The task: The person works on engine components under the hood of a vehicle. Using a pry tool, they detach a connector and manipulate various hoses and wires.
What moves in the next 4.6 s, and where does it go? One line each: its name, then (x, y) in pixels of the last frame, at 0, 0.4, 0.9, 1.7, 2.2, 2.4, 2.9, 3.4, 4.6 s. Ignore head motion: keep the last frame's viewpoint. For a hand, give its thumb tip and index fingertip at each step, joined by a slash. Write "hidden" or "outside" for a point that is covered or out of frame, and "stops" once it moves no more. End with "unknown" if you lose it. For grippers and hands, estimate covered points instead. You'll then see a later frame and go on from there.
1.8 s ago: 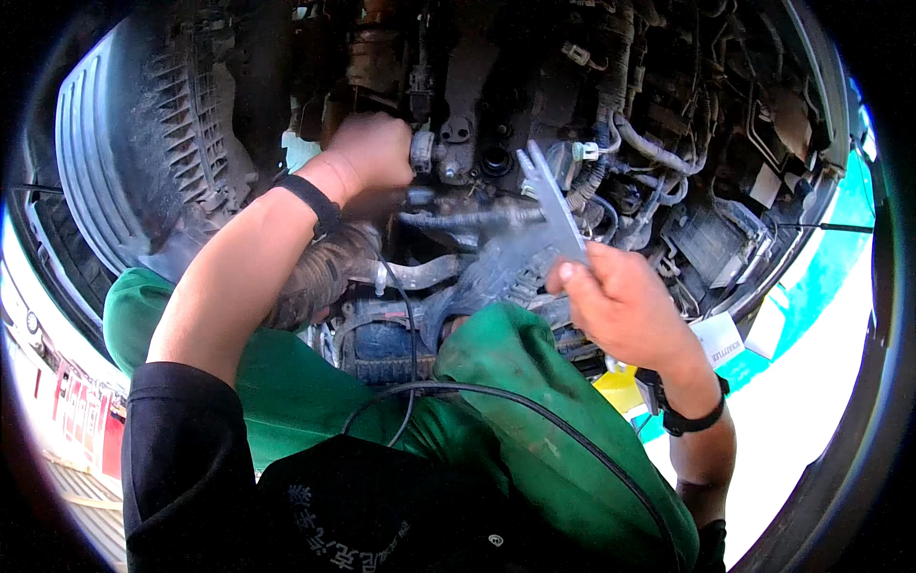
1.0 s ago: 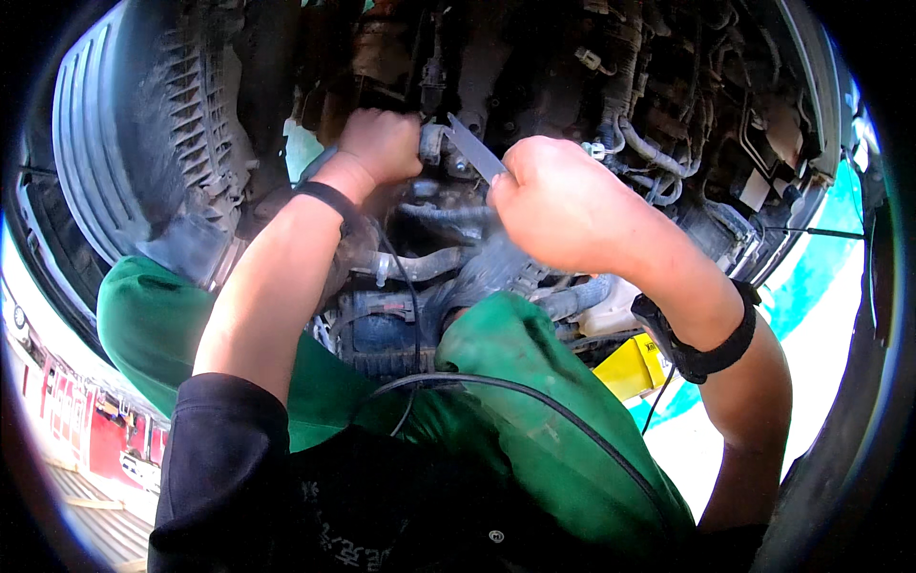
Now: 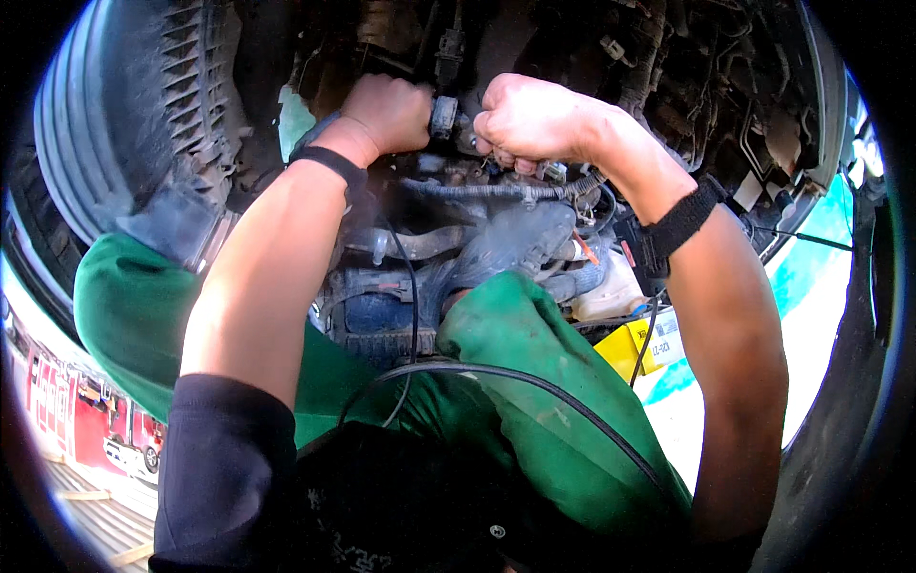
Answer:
forked metal pry tool: (466, 118) (466, 113) (466, 106) (532, 140) (506, 152) (512, 142) (514, 134) (511, 172) (504, 187)
black rubber hose with plastic connector: (442, 116) (440, 118) (435, 120) (438, 113) (438, 113) (438, 113) (438, 113) (438, 113) (433, 141)
left hand: (412, 126)/(411, 115) (413, 126)/(410, 119) (411, 127)/(415, 112) (395, 136)/(389, 102) (421, 190)/(410, 149) (431, 207)/(427, 157) (427, 209)/(422, 153) (434, 160)/(432, 108) (433, 162)/(428, 132)
right hand: (478, 140)/(496, 156) (484, 136)/(499, 156) (485, 151)/(505, 165) (563, 183)/(563, 191) (560, 181)/(551, 162) (562, 166)/(560, 154) (553, 160)/(557, 135) (551, 193)/(556, 171) (538, 203)/(569, 192)

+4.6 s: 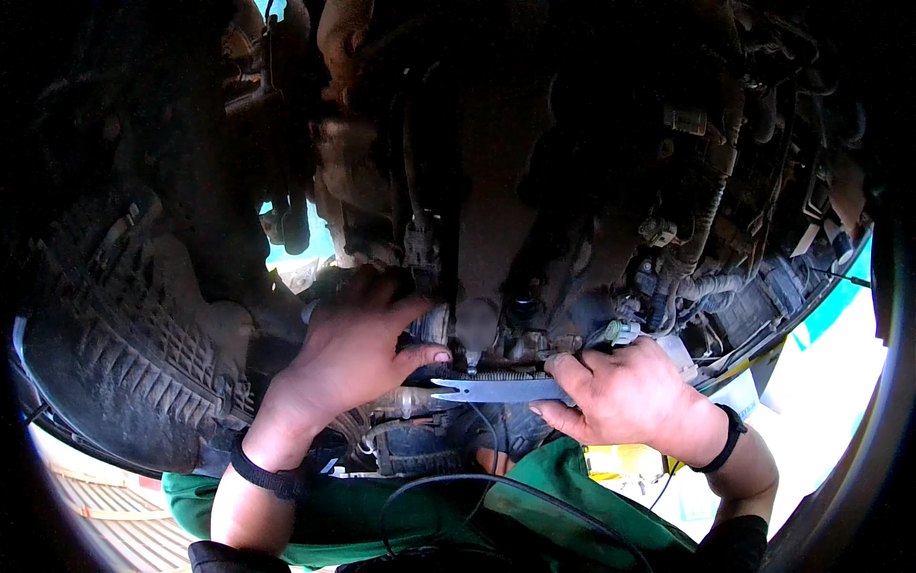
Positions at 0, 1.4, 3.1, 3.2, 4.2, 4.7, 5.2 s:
forked metal pry tool: (510, 390) (685, 481) (441, 341) (441, 342) (440, 332) (441, 324) (446, 345)
black rubber hose with plastic connector: (434, 324) (429, 265) (423, 327) stops
left hand: (435, 354)/(428, 304) (420, 270)/(412, 245) (437, 340)/(451, 335) (436, 340)/(451, 336) (440, 338)/(453, 332) (446, 325)/(457, 320) (438, 330)/(448, 335)
right hand: (544, 408)/(584, 385) (673, 508)/(694, 480) (444, 375)/(448, 378) (445, 374)/(446, 380) (440, 364)/(428, 355) (449, 365)/(442, 353) (436, 371)/(422, 373)

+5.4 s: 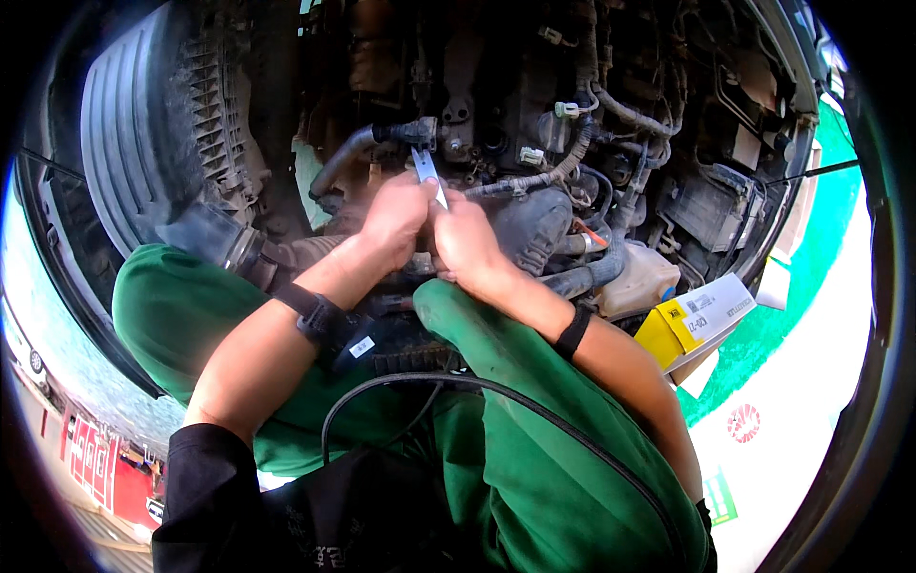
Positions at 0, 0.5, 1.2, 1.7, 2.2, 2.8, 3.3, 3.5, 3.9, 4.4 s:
forked metal pry tool: (429, 178) (431, 178) (431, 173) (424, 172) (426, 171) (426, 173) (427, 171) (438, 201) (446, 189) (445, 177)
left hand: (431, 181)/(442, 186) (436, 186)/(444, 185) (440, 184)/(448, 187) (431, 182)/(439, 190) (434, 179)/(443, 187) (438, 179)/(446, 187) (434, 178)/(441, 192) (390, 162)/(382, 164) (397, 149)/(399, 136) (392, 145)/(391, 143)
right hand: (431, 197)/(419, 201) (433, 203)/(425, 215) (441, 202)/(437, 209) (425, 206)/(410, 206) (431, 199)/(425, 208) (434, 200)/(428, 204) (432, 207)/(424, 222) (436, 224)/(435, 244) (443, 219)/(444, 238) (451, 223)/(462, 240)

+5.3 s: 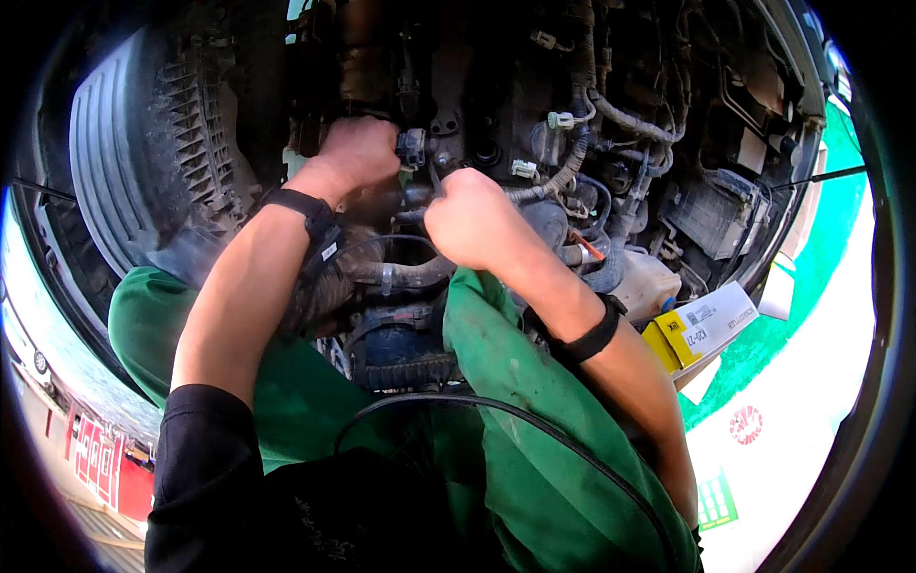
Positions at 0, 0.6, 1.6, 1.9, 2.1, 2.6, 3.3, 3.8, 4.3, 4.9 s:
forked metal pry tool: (435, 178) (439, 178) (472, 204) (473, 168) (476, 150) (464, 156) (471, 147) (463, 157) (460, 141) (463, 145)
right hand: (440, 228)/(445, 222) (453, 203)/(462, 210) (497, 245)/(504, 243) (509, 206)/(509, 200) (512, 190)/(519, 192) (487, 185)/(503, 199) (501, 160)/(511, 181) (479, 172)/(502, 195) (487, 147)/(515, 161) (490, 168)/(513, 173)

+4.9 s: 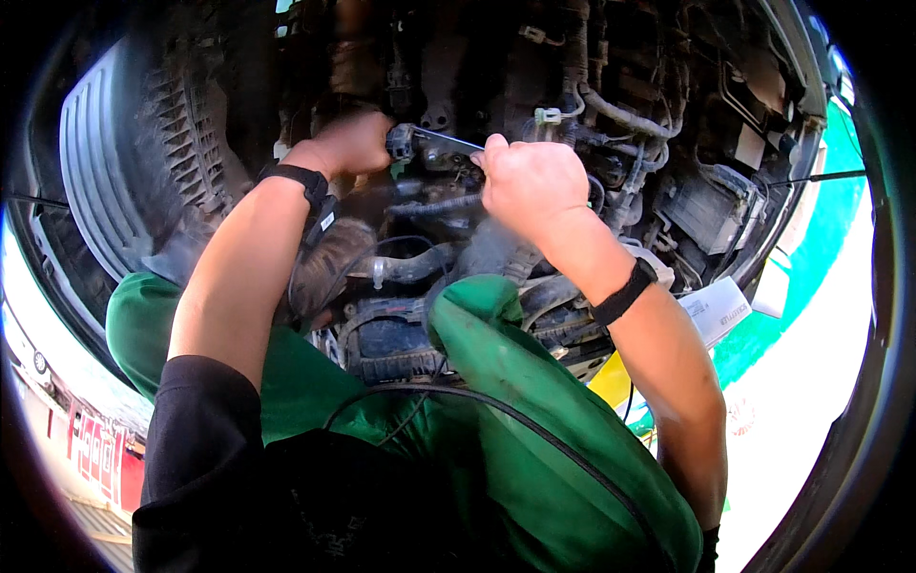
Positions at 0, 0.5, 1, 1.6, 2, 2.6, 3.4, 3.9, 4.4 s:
forked metal pry tool: (454, 140) (450, 149) (455, 152) (446, 159) (442, 158) (471, 126) (422, 107) (421, 112) (420, 116)
black rubber hose with plastic connector: (401, 142) (403, 143) (404, 152) (400, 155) (398, 154) (404, 164) (413, 171) (412, 176) (419, 164)
left hand: (386, 157)/(388, 148) (385, 159)/(388, 149) (385, 164)/(389, 151) (382, 163)/(381, 147) (378, 164)/(380, 142) (384, 172)/(385, 150) (393, 179)/(397, 146) (396, 175)/(401, 151) (396, 171)/(397, 157)
right hand: (481, 164)/(504, 168) (478, 159)/(504, 174) (488, 154)/(508, 172) (466, 168)/(479, 198) (461, 167)/(478, 200) (495, 144)/(510, 139) (460, 98)/(467, 98) (429, 90)/(432, 88) (438, 89)/(450, 93)

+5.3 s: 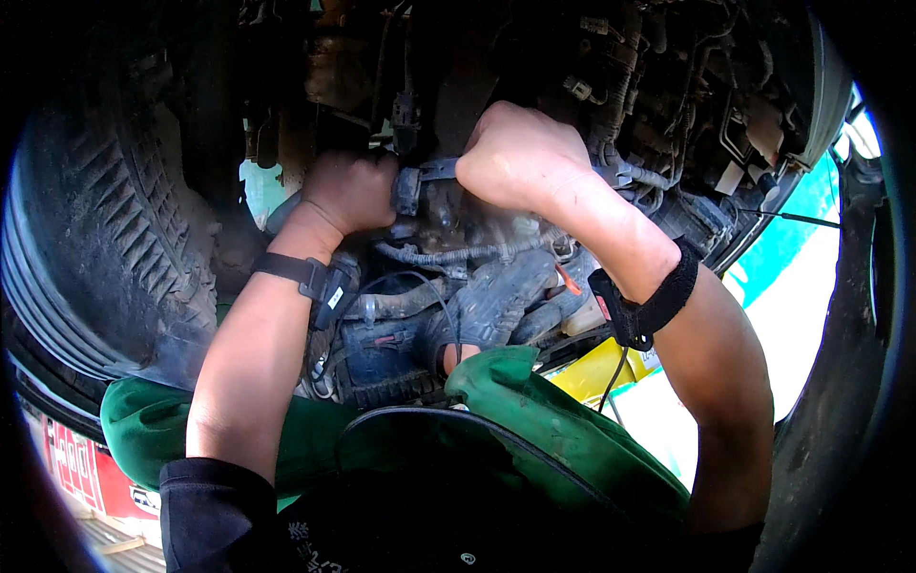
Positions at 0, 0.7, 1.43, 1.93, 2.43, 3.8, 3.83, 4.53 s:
forked metal pry tool: (442, 169) (454, 181) (445, 196) (441, 186) (440, 182) (587, 277) (588, 275) (540, 241)
black rubber hose with plastic connector: (406, 191) (405, 190) (400, 186) (397, 186) (398, 184) (381, 169) (382, 169) (351, 163)
left hand: (387, 197)/(383, 174) (385, 195)/(382, 175) (377, 202)/(376, 173) (379, 195)/(375, 166) (378, 201)/(378, 170) (357, 194)/(357, 181) (359, 198)/(359, 185) (335, 170)/(325, 154)
right hand: (486, 164)/(485, 160) (478, 190)/(486, 197) (457, 211)/(463, 218) (457, 200)/(467, 201) (453, 192)/(467, 195) (588, 298)/(596, 299) (588, 296)/(596, 298) (565, 268)/(571, 257)

